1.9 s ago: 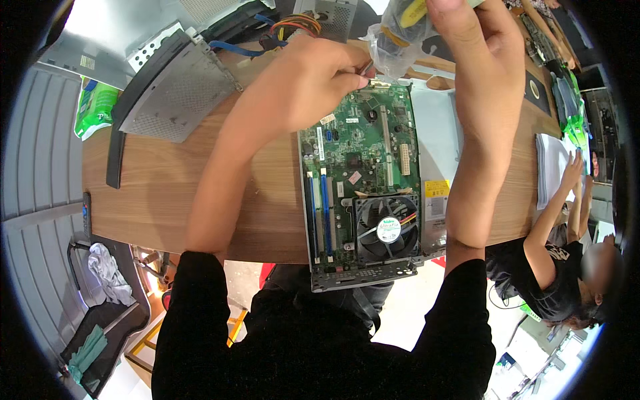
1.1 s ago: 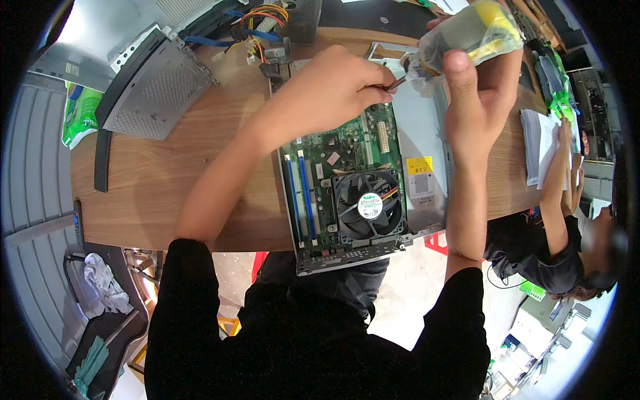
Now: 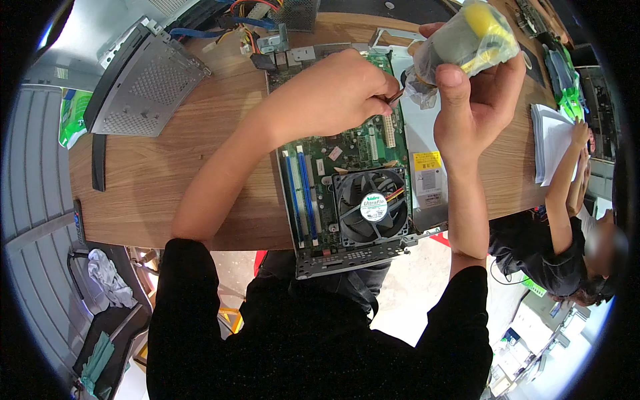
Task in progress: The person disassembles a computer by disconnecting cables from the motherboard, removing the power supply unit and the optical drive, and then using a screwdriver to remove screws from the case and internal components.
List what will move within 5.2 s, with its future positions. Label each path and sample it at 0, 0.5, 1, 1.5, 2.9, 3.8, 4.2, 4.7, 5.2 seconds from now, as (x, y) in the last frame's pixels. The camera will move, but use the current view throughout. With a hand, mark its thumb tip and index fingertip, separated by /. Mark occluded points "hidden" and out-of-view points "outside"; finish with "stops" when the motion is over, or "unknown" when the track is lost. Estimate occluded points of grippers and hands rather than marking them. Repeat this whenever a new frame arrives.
yellow and gray screwdriver with plastic-wrapped handle: (455, 48) (458, 52) (450, 55) (450, 69) (460, 97) (443, 53) (436, 99) (445, 81) (453, 92)
left hand: (389, 113)/(383, 101) (387, 115)/(383, 103) (389, 115)/(376, 106) (391, 123)/(374, 110) (390, 117)/(383, 100) (386, 109)/(379, 96) (393, 120)/(387, 100) (386, 120)/(378, 99) (388, 124)/(381, 102)
right hand: (446, 66)/(482, 28) (454, 75)/(493, 25) (448, 98)/(450, 13) (448, 118)/(442, 42) (509, 3)/(441, 31) (395, 14)/(460, 17) (424, 69)/outside (410, 86)/(461, 27) (418, 77)/(482, 20)

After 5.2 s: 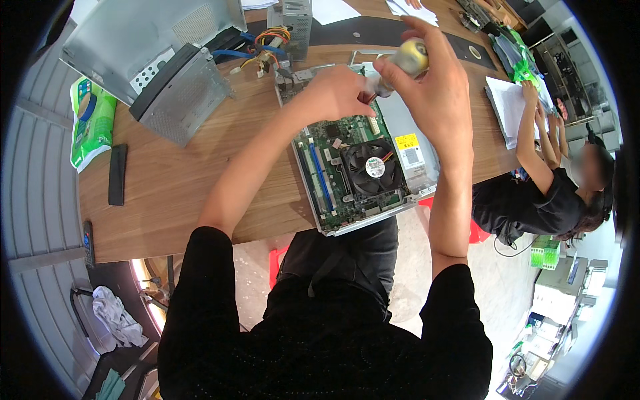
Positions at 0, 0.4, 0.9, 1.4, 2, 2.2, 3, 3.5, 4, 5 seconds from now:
yellow and gray screwdriver with plastic-wrapped handle: (400, 65) (405, 67) (485, 128) (426, 244) (387, 237) (388, 238) (480, 239) (494, 97) (467, 92) (465, 119)
left hand: (370, 115)/(363, 102) (363, 112)/(361, 101) (344, 121)/(351, 115) (344, 111)/(343, 106) (261, 180)/(258, 176) (259, 177)/(257, 173) (362, 145)/(362, 135) (404, 129)/(409, 125) (396, 133)/(398, 127) (400, 137)/(397, 130)
right hand: (380, 63)/(404, 24) (385, 62)/(408, 29) (515, 116)/(537, 109) (448, 218)/(447, 208) (400, 207)/(400, 207) (401, 207)/(402, 206) (493, 249)/(481, 209) (500, 88)/(491, 86) (457, 80)/(464, 71) (464, 111)/(453, 103)

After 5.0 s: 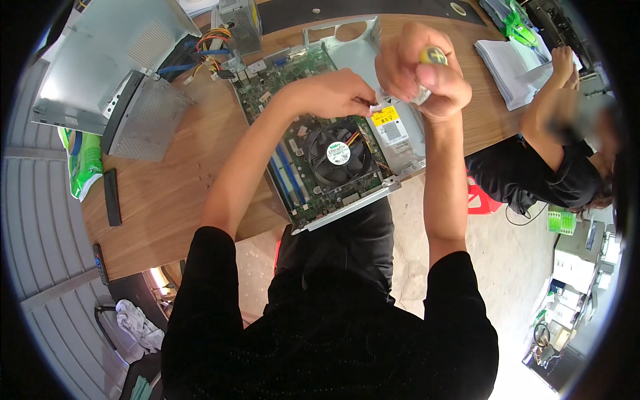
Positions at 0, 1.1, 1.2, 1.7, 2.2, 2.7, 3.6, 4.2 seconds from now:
yellow and gray screwdriver with plastic-wrapped handle: (421, 78) (400, 36) (392, 39) (392, 44) (401, 57) (406, 52) (464, 71) (398, 28)
left hand: (369, 111)/(367, 104) (374, 106)/(369, 97) (371, 107)/(372, 100) (373, 110)/(367, 100) (373, 112)/(370, 102) (366, 108)/(369, 93) (354, 98)/(363, 87) (237, 175)/(233, 165)
right hand: (416, 67)/(401, 61) (371, 33)/(400, 3) (373, 43)/(392, 2) (380, 47)/(399, 9) (382, 52)/(402, 10) (378, 53)/(414, 0) (479, 43)/(503, 31) (405, 9)/outside

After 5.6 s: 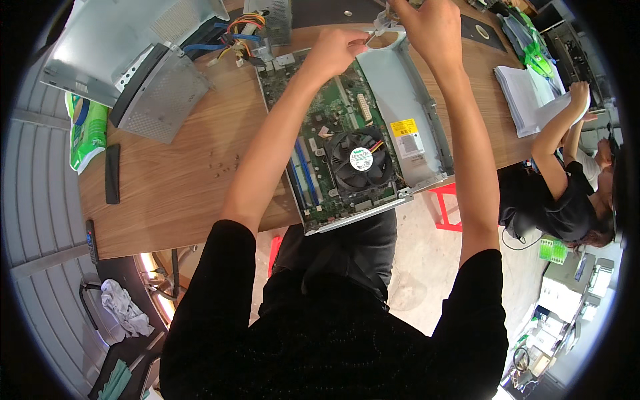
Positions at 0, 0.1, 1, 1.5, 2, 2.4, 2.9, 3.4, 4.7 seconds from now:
yellow and gray screwdriver with plastic-wrapped handle: (386, 17) (388, 17) (384, 15) (375, 7) (393, 8) (386, 8) (383, 6) (380, 13) (381, 14)
left hand: (367, 47)/(367, 35) (370, 44)/(369, 34) (371, 40)/(370, 32) (368, 34)/(368, 25) (373, 32)/(372, 25) (380, 35)/(375, 29) (377, 39)/(368, 33) (375, 39)/(369, 35) (375, 44)/(369, 34)

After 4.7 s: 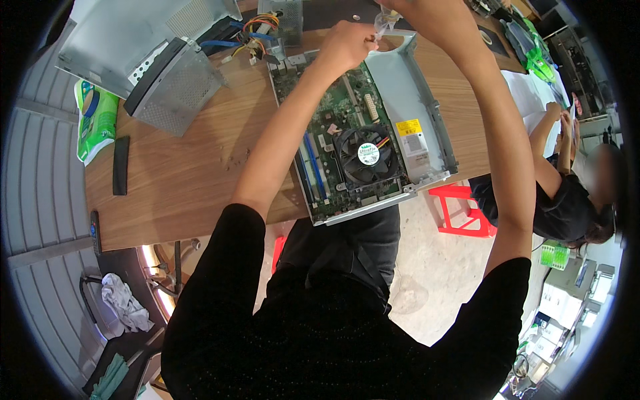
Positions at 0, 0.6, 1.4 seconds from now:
yellow and gray screwdriver with plastic-wrapped handle: (387, 19) (453, 34) (456, 121)
left hand: (380, 48)/(374, 39) (362, 55)/(364, 46) (238, 147)/(238, 134)
right hand: outside (480, 27)/(485, 20) (496, 120)/(498, 102)

